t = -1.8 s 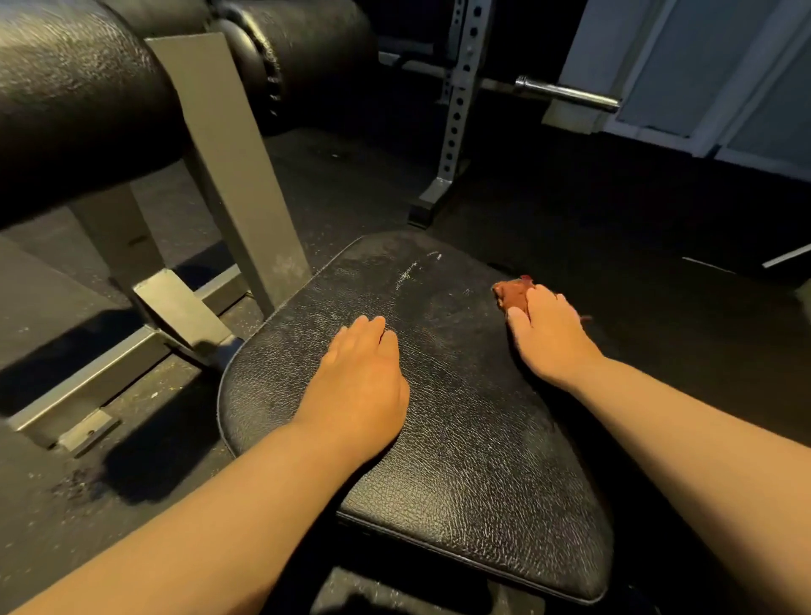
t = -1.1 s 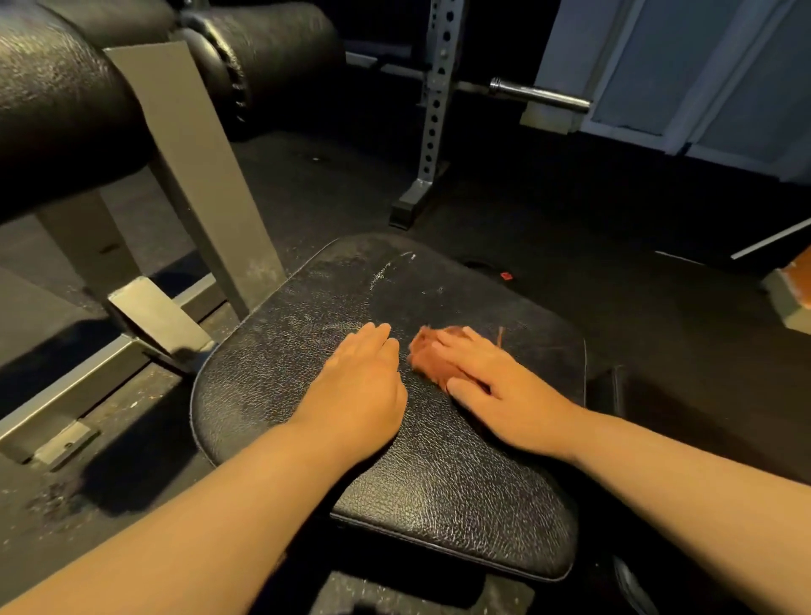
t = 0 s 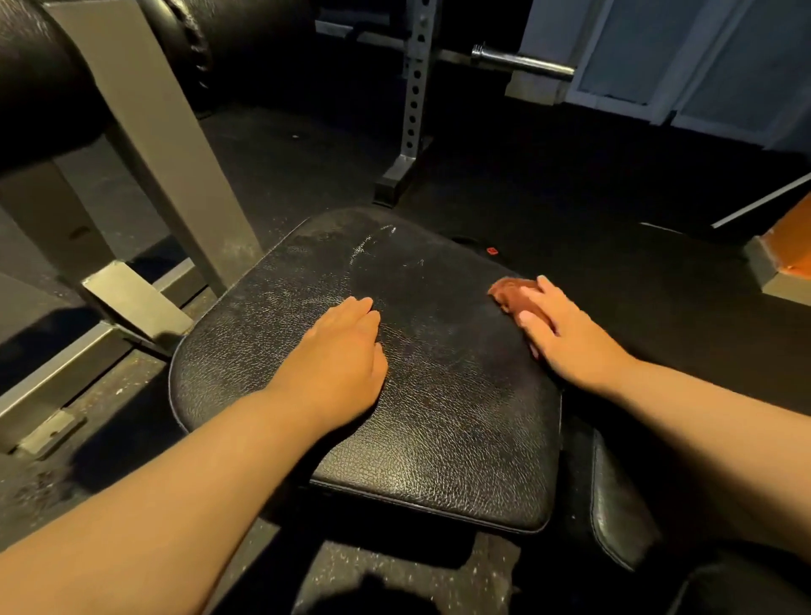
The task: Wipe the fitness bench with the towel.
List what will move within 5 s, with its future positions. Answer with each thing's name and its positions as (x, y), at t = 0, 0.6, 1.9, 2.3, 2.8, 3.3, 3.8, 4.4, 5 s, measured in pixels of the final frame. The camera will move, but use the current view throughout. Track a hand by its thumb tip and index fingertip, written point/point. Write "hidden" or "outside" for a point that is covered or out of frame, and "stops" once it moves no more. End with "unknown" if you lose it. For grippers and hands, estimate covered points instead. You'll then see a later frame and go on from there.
small orange towel: (512, 295) (443, 319) (442, 310) (368, 281) (400, 276) (423, 279) (414, 276) (406, 285) (348, 242)
left hand: (379, 340)/(376, 306) (383, 339)/(380, 317) (461, 356)/(477, 328) (370, 311)/(403, 292) (398, 306)/(419, 280) (421, 301)/(443, 283) (409, 311)/(436, 292) (394, 297)/(407, 297) (341, 264)/(373, 257)
right hand: (518, 311)/(512, 284) (462, 341)/(434, 327) (476, 303)/(464, 277) (463, 303)/(461, 280) (462, 290)/(460, 268) (461, 292)/(458, 270) (455, 296)/(451, 281) (441, 290)/(449, 267) (438, 286)/(448, 250)

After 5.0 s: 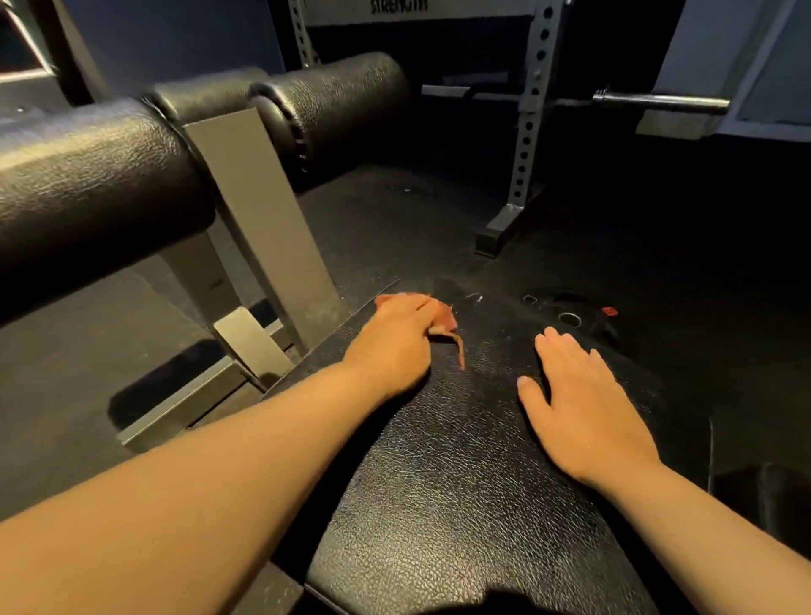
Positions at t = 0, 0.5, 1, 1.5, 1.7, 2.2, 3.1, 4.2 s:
small orange towel: (426, 313) (453, 318) (450, 325) (478, 347) (463, 310) (471, 289) (431, 279) (382, 440)
left hand: (416, 337)/(452, 329) (453, 332)/(478, 341) (448, 341)/(472, 350) (474, 360)/(488, 366) (457, 323)/(473, 330) (487, 313)/(497, 313) (442, 311)/(458, 300) (436, 436)/(421, 424)
right hand: (523, 374)/(540, 329) (522, 374)/(537, 329) (523, 371)/(540, 327) (526, 372)/(539, 328) (524, 373)/(538, 327) (523, 372)/(536, 325) (546, 375)/(570, 368) (450, 476)/(412, 450)

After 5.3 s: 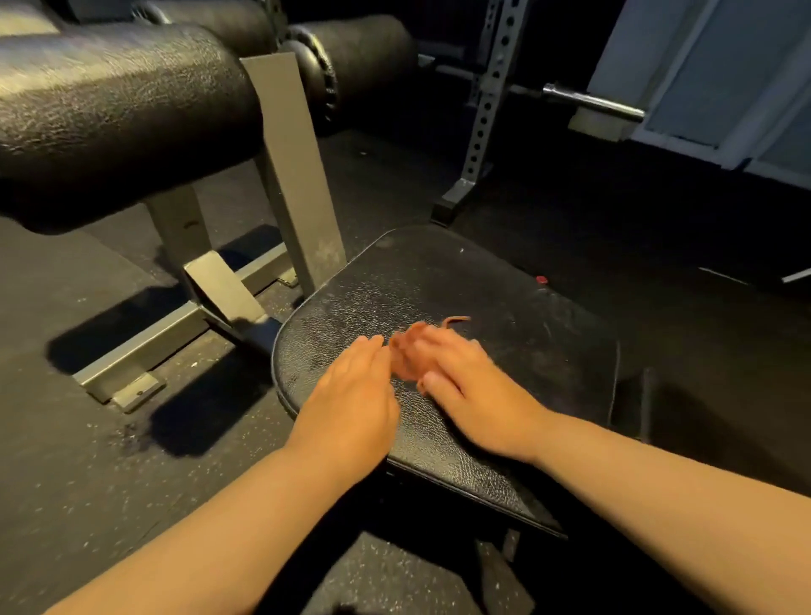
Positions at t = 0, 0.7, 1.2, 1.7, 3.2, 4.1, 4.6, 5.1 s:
small orange towel: (411, 350) (549, 304) (554, 287) (550, 298) (470, 394) (486, 376) (492, 366) (491, 359)
left hand: (390, 379)/(390, 335) (447, 374)/(448, 335) (468, 365)/(465, 325) (475, 364)/(468, 322) (482, 407)/(470, 361) (492, 428)/(495, 389) (504, 406)/(506, 392) (489, 394)/(503, 369)
right hand: (429, 378)/(408, 354) (554, 323)/(550, 316) (563, 297)/(550, 289) (556, 316)/(542, 308) (480, 386)/(468, 351) (523, 382)/(518, 345) stops

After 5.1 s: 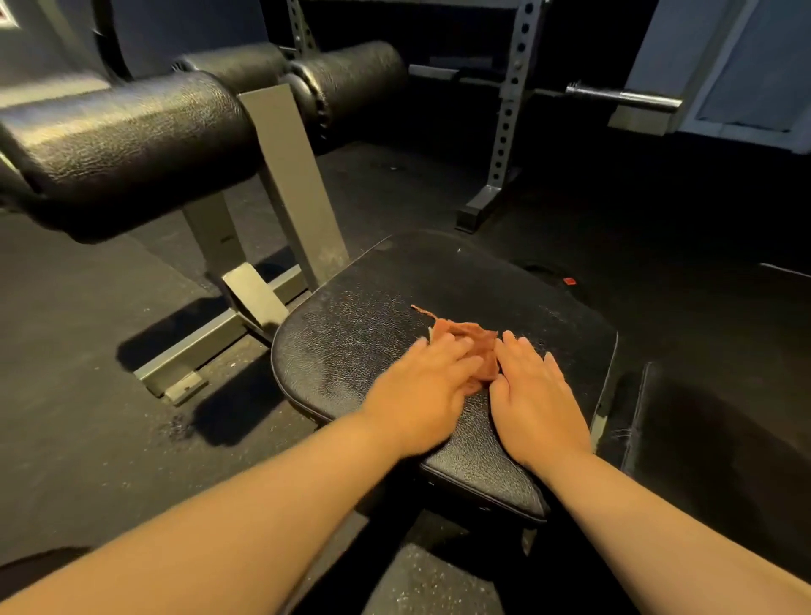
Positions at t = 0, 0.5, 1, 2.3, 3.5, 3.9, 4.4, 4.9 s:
small orange towel: (466, 347) (440, 371) (399, 358) (394, 342) (325, 299) (345, 296) (374, 293) (347, 275)
left hand: (462, 380)/(481, 358) (428, 409)/(432, 401) (390, 392)/(413, 361) (395, 385)/(414, 338) (330, 329)/(348, 307) (347, 326)/(373, 309) (373, 323)/(401, 306) (358, 306)/(362, 280)
right hand: (504, 374)/(498, 332) (503, 375)/(500, 341) (451, 376)/(462, 340) (454, 373)/(464, 334) (449, 363)/(451, 327) stops

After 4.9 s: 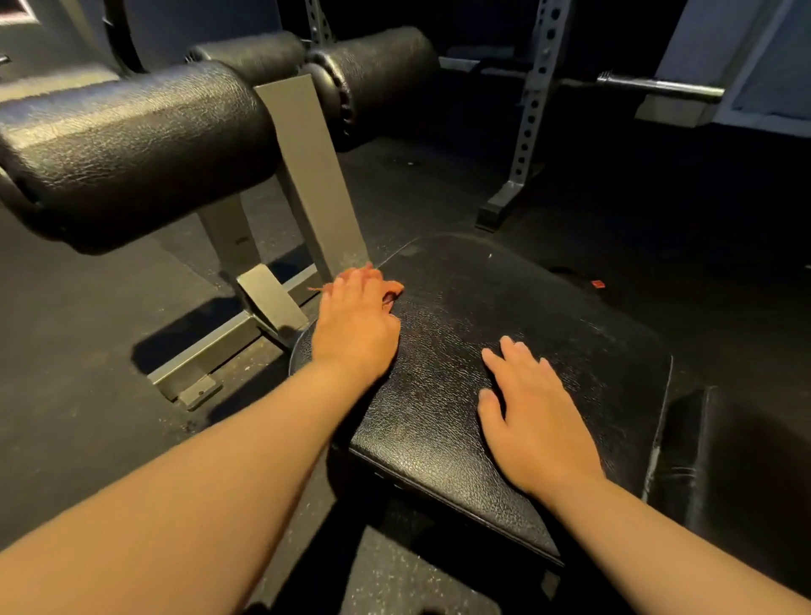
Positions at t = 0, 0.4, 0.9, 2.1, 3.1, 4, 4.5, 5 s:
small orange towel: (371, 285) (418, 335) (398, 381) (398, 341) (516, 350) (562, 352) (536, 360) (539, 333)
left hand: (383, 319)/(387, 290) (413, 375)/(440, 350) (398, 428)/(432, 402) (417, 372)/(432, 359) (438, 391)/(438, 364) (447, 382)/(445, 353) (459, 386)/(466, 351) (468, 378)/(483, 368)
right hand: (485, 384)/(485, 340) (491, 384)/(490, 344) (492, 405)/(497, 368) (535, 468)/(544, 406) (513, 369)/(508, 352) (574, 368)/(567, 360) (549, 379)/(536, 366) (555, 354)/(541, 352)

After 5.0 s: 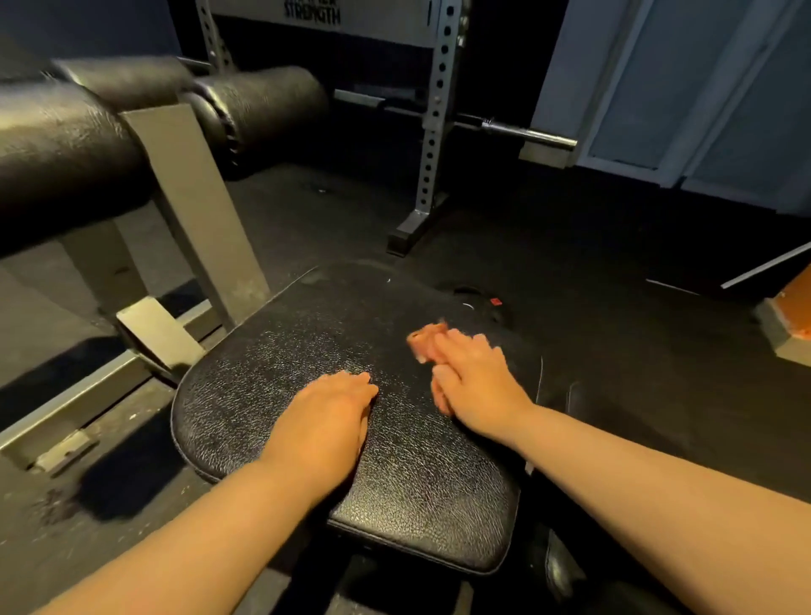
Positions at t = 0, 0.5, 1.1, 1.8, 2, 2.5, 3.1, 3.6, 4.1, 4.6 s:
small orange towel: (431, 349) (397, 357) (391, 321) (374, 285) (388, 282) (387, 274) (321, 296) (321, 266) (342, 254) (374, 254)
left hand: (363, 398)/(379, 386) (361, 379)/(371, 342) (337, 344)/(333, 308) (334, 341)/(333, 304) (335, 340)/(335, 304) (329, 340)/(330, 305) (314, 333)/(315, 303) (286, 334)/(284, 305) (287, 331)/(283, 297) (290, 329)/(282, 293)
right hand: (444, 366)/(435, 366) (411, 372)/(397, 347) (405, 325)/(395, 309) (380, 291)/(375, 288) (398, 285)/(397, 279) (391, 280)/(394, 284) (336, 299)/(314, 297) (332, 267)/(318, 265) (344, 264)/(341, 261) (369, 269)/(374, 272)

